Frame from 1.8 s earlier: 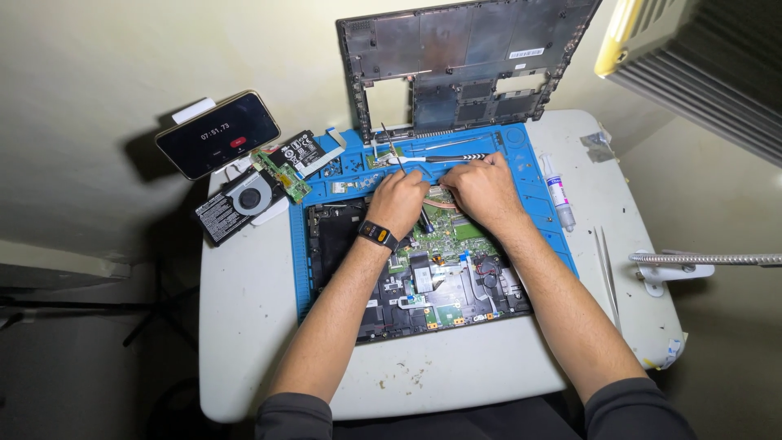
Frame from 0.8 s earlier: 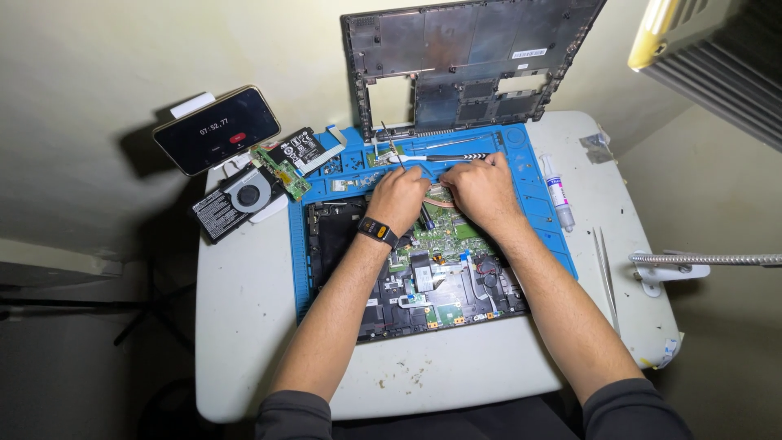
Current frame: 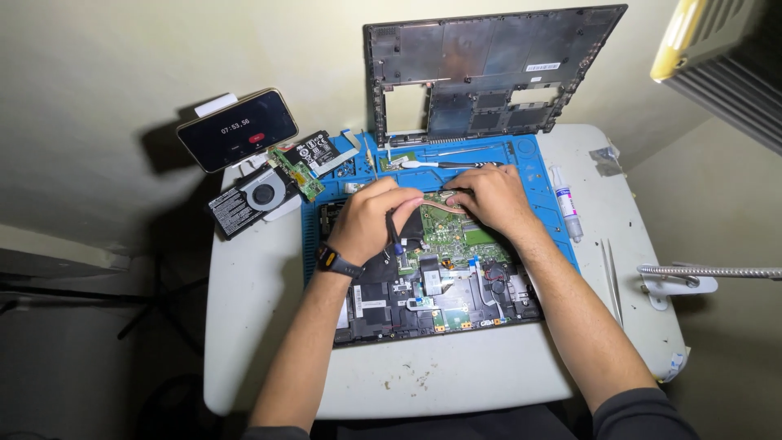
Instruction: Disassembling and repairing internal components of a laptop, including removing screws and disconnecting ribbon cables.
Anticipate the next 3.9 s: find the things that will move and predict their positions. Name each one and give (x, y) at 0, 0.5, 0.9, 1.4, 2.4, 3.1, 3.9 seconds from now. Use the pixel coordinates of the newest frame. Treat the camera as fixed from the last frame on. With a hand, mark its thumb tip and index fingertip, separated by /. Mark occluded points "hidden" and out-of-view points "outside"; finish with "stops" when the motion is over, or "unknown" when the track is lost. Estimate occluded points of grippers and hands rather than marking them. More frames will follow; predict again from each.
black precision screwdriver with blue cap: (387, 210) (347, 244) (352, 244) (366, 237) (335, 213) (382, 196) (455, 166)
left hand: (416, 200)/(421, 199) (385, 237)/(387, 236) (387, 238)/(392, 238) (384, 237)/(376, 234) (346, 210)/(296, 181) (392, 202)/(330, 160) (456, 173)/(447, 132)
right hand: (446, 201)/(448, 188) (446, 189)/(449, 190) (454, 186)/(457, 182) (477, 205)/(478, 195) (468, 234)/(467, 229) (511, 207)/(513, 201) (498, 211)/(499, 205)

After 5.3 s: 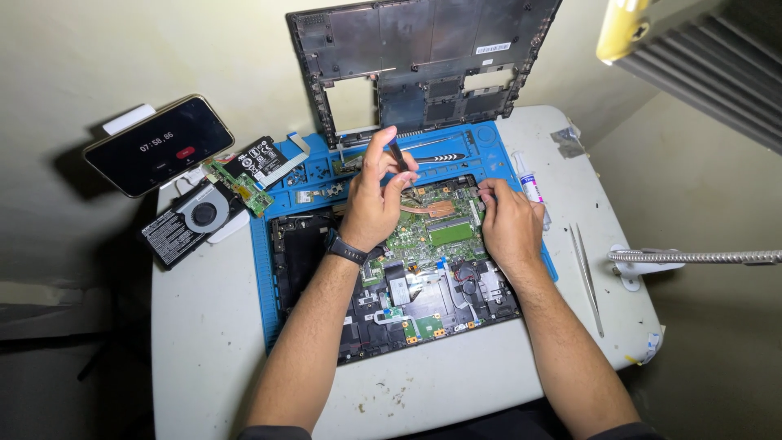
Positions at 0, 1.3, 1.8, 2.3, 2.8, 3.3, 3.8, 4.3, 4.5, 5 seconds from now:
black precision screwdriver with blue cap: (401, 165) (429, 169) (421, 168) (418, 162) (419, 164) (418, 165) (417, 165) (421, 164) stops
left hand: (404, 171)/(388, 127) (436, 176)/(444, 130) (433, 177)/(425, 132) (421, 170)/(417, 123) (421, 169)/(426, 122) (426, 172)/(420, 123) (424, 174)/(416, 126) (422, 174)/(420, 128) (426, 177)/(418, 130) (428, 176)/(429, 131)
right hand: (484, 198)/(481, 191) (476, 200)/(477, 192) (476, 200)/(477, 193) (474, 201)/(477, 193) stops

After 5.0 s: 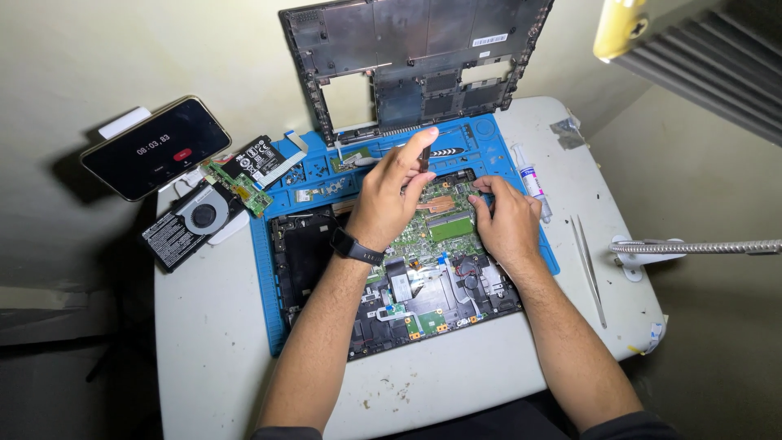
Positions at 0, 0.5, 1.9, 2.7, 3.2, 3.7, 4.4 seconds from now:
right hand: (471, 199)/(477, 186) (471, 199)/(477, 187) (471, 198)/(479, 183) (488, 191)/(487, 183) stops

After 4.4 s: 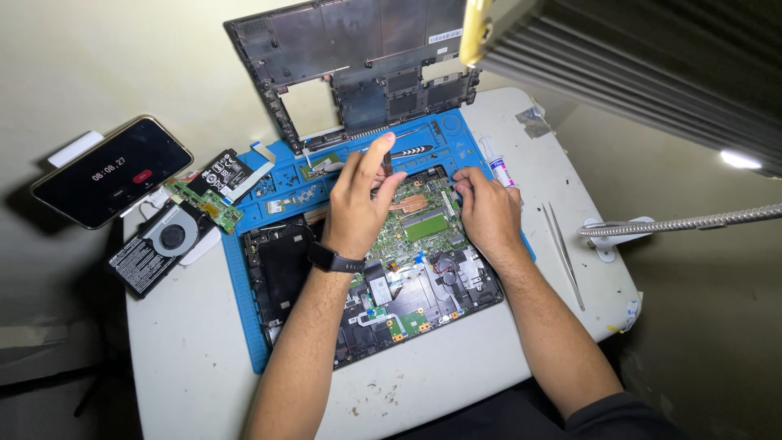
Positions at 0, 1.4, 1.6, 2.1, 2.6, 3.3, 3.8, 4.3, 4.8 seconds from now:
black precision screwdriver with blue cap: (387, 166) (426, 158) (426, 159) (428, 161) (436, 160) stops
left hand: (398, 174)/(386, 135) (426, 164)/(420, 118) (428, 166)/(421, 119) (430, 167)/(426, 120) (431, 171)/(435, 122) (446, 172)/(445, 129) (446, 172)/(456, 128) (440, 168)/(453, 123) (437, 165)/(450, 120)
right hand: (460, 189)/(456, 181) (458, 192)/(436, 197) (459, 193)/(436, 197) (461, 195)/(437, 198) (463, 197)/(439, 199) (460, 200)/(438, 202) (459, 200)/(438, 202) (460, 201)/(439, 203) (450, 202)/(439, 200)

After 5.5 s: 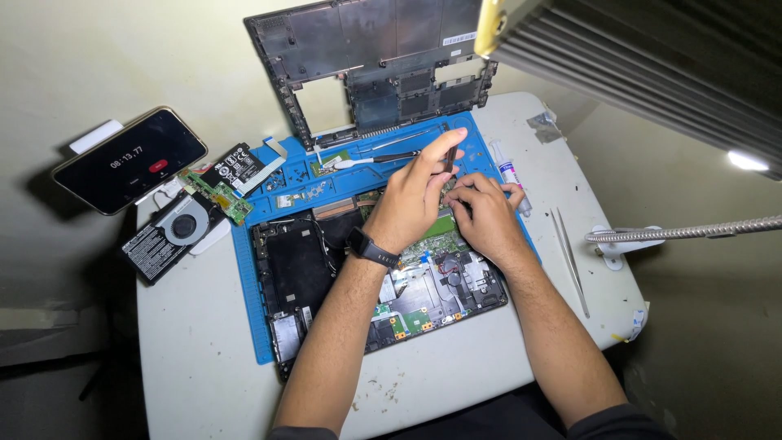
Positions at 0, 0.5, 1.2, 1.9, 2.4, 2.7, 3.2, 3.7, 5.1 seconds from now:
black precision screwdriver with blue cap: (448, 163) (449, 169) (449, 167) (450, 168) (451, 170) (445, 170) (410, 157) (412, 164) (410, 167)
left hand: (445, 169)/(459, 127) (457, 177)/(462, 136) (448, 174)/(461, 131) (449, 176)/(462, 132) (452, 176)/(467, 136) (453, 178)/(459, 137) (416, 170)/(414, 116) (417, 183)/(416, 124) (410, 180)/(422, 133)
right hand: (452, 206)/(447, 204) (452, 206)/(449, 204) (452, 206)/(448, 204) (452, 206)/(448, 205) (452, 206)/(447, 205) (433, 238)/(440, 187) (423, 246)/(440, 188) stops

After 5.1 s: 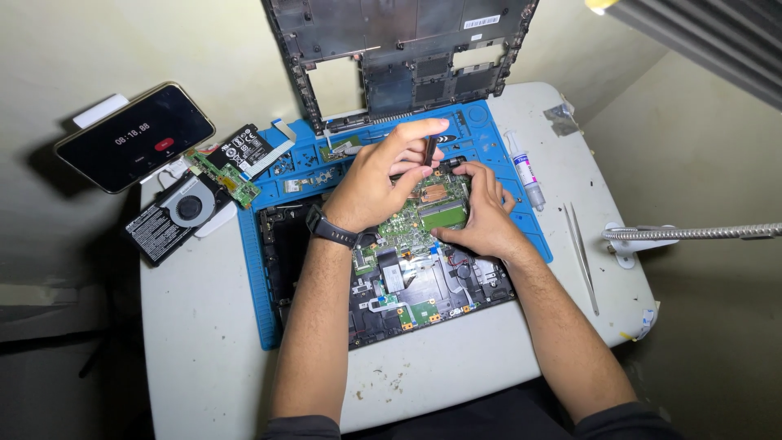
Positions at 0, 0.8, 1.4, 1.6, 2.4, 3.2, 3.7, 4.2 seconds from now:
right hand: (433, 237)/(454, 175) (433, 228)/(454, 173) (443, 204)/(460, 170) (442, 204)/(460, 171) (439, 205)/(458, 172) (443, 205)/(459, 171) (450, 200)/(465, 169) (454, 196)/(467, 167)

